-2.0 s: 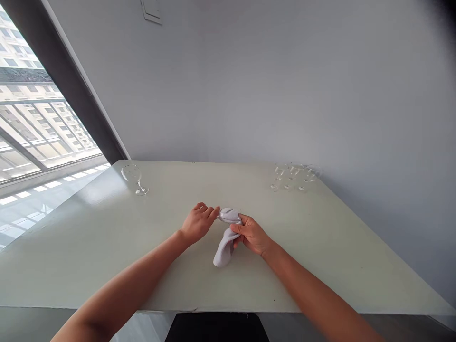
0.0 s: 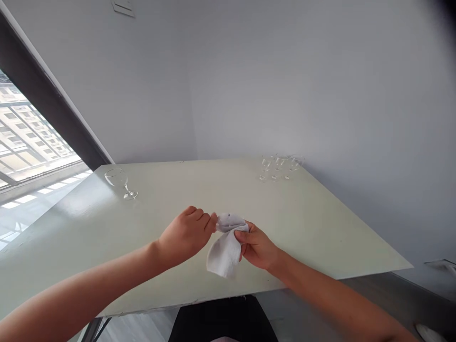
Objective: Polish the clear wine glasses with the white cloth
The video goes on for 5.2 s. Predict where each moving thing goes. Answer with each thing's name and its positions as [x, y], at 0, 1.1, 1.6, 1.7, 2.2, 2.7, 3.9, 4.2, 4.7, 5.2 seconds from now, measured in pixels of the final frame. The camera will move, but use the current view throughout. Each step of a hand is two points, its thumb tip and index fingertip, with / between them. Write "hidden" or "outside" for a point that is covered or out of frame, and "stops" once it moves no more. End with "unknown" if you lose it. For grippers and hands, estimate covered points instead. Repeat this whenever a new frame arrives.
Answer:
white cloth: [226, 249] [219, 214] [226, 202] [227, 189] [234, 188] [231, 190] [233, 188] [223, 198] [230, 202] [227, 207]
clear wine glass: [224, 222] [209, 229] [221, 208] [222, 198] [230, 192] [232, 180] [200, 182] [213, 185] [219, 186] [217, 188]
left hand: [213, 228]/[217, 221] [213, 227]/[210, 233] [216, 213]/[218, 214] [216, 206]/[219, 202] [224, 197]/[223, 186] [229, 200]/[227, 181] [209, 178]/[199, 176] [226, 189]/[213, 180] [224, 186]/[216, 179] [229, 192]/[216, 180]
right hand: [234, 235]/[224, 234] [223, 232]/[214, 220] [228, 187]/[228, 193] [231, 181]/[230, 184] [242, 186]/[240, 186] [232, 190]/[228, 192] [233, 189]/[235, 196] [225, 195]/[223, 191] [238, 186]/[233, 188] [235, 191]/[224, 190]

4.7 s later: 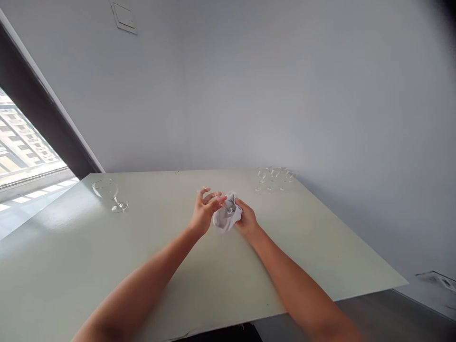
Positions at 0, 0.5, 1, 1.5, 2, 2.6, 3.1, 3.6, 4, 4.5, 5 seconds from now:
white cloth: [227, 217] [223, 222] [214, 250] [214, 250] [214, 250] [208, 252] [213, 252] [219, 246] [234, 233] [228, 230] [224, 238]
clear wine glass: [215, 200] [213, 202] [202, 188] [244, 184] [246, 179] stops
clear wine glass: [109, 195] [109, 195] [109, 195] [109, 195] [109, 195] [109, 195] [106, 203] [112, 195] [206, 202] [214, 207] [218, 211]
left hand: [220, 199]/[212, 191] [225, 206]/[212, 192] [215, 195]/[202, 183] [221, 207]/[211, 194] [217, 208]/[210, 195] [206, 205]/[201, 198] [122, 211]/[109, 211] [121, 198]/[118, 196] [195, 208]/[199, 202] [214, 216]/[208, 201] [220, 220]/[214, 207]
right hand: [234, 199]/[229, 201] [231, 203]/[220, 203] [218, 211]/[218, 209] [240, 191]/[238, 191] [243, 186]/[241, 189] [213, 231]/[215, 222] [222, 220]/[225, 227] [227, 215]/[226, 219] [242, 205]/[243, 202] [227, 225]/[218, 206] [225, 223]/[218, 214]

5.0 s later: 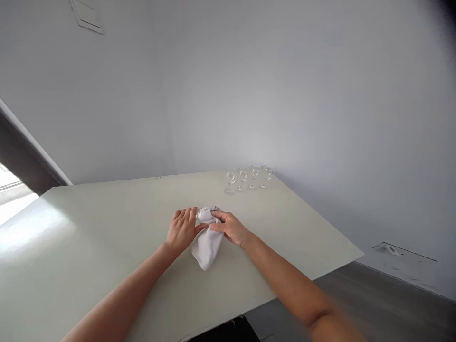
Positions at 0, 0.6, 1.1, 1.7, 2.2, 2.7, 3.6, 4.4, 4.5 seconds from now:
white cloth: [207, 240] [208, 232] [202, 249] [204, 257] [210, 259] [207, 260] [210, 246] [240, 193] [232, 195]
clear wine glass: [203, 215] [206, 216] [197, 237] [202, 237] [207, 235] [203, 245] [204, 225] [198, 227] [199, 226]
left hand: [206, 223]/[199, 211] [200, 220]/[201, 212] [193, 245]/[184, 250] [197, 242]/[197, 232] [194, 239]/[201, 228] [195, 254]/[187, 261] [196, 232]/[199, 226] [195, 234]/[198, 242] [197, 236]/[199, 244]
right hand: [210, 226]/[204, 217] [213, 227]/[209, 223] [203, 259]/[200, 256] [209, 246]/[206, 246] [212, 251]/[212, 248] [211, 272]/[211, 269] [212, 236]/[209, 233] [245, 206]/[230, 201] [232, 218]/[219, 212]

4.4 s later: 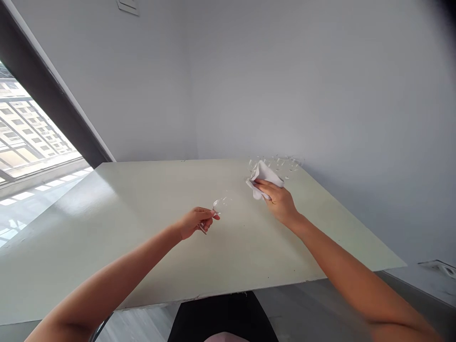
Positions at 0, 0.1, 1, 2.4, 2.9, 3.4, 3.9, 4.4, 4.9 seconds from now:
white cloth: [264, 179] [255, 180] [229, 192] [218, 197] [230, 198] [227, 198] [229, 234] [233, 236] [236, 237]
clear wine glass: [219, 205] [220, 205] [231, 181] hidden [212, 177] [212, 185] [208, 174] [232, 189] [311, 180]
left hand: [216, 212]/[218, 219] [217, 213]/[218, 221] [222, 194]/[225, 196] unknown
right hand: [266, 192]/[252, 185] [252, 202]/[240, 194] [235, 185]/[229, 189] [217, 212]/[208, 208] [229, 199]/[229, 194] [233, 193]/[227, 192] [226, 223]/[227, 221] [234, 202]/[233, 203] [299, 185]/[297, 189]

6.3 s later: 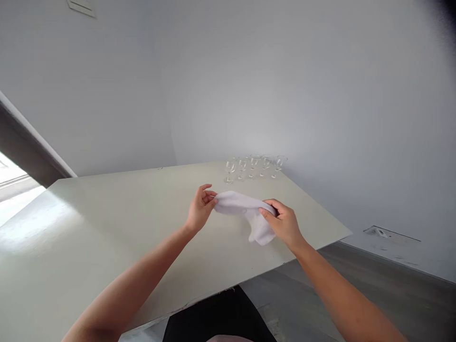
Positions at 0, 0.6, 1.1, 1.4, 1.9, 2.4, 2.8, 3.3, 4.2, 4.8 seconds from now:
white cloth: [246, 211] [229, 220] [308, 203] [304, 222] [214, 211] [202, 172] [175, 203] [191, 224] [56, 219] [83, 246]
left hand: [215, 199]/[211, 186] [186, 208]/[181, 196] [186, 209]/[180, 197] [185, 209]/[179, 199] [183, 210]/[179, 200] [181, 210]/[176, 199] [175, 205]/[166, 195] [204, 225]/[198, 209] [82, 209]/[65, 208] [105, 238]/[93, 228]
right hand: [259, 211]/[256, 211] [222, 234]/[216, 216] [294, 201]/[297, 194] [290, 225]/[292, 213] [205, 221]/[202, 207] [193, 175]/[196, 170] [171, 215]/[166, 202] [216, 207]/[213, 209] [221, 211]/[220, 212] [216, 211]/[214, 214]

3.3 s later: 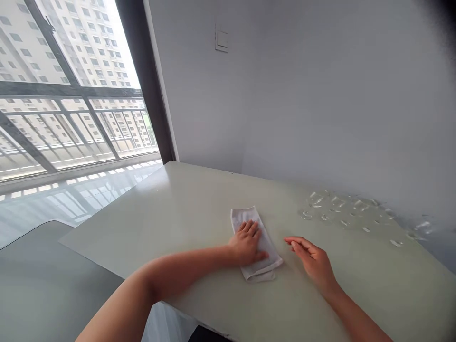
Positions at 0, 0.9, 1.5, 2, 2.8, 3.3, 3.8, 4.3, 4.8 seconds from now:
white cloth: [254, 243] [165, 186] [173, 213] [202, 277] [221, 258] [238, 232] [284, 191] [277, 254] outside
left hand: [267, 253]/[263, 230] [178, 185]/[170, 180] [185, 214]/[181, 202] [209, 295]/[214, 258] [230, 261]/[231, 235] [210, 216]/[206, 204] [213, 216]/[210, 208] stops
right hand: [291, 243]/[284, 241] [292, 247]/[288, 247] [288, 245]/[282, 247] [293, 248]/[287, 249] [275, 250]/[267, 252] [227, 239]/[227, 219] [272, 184]/[283, 184] [271, 259]/[265, 236] outside

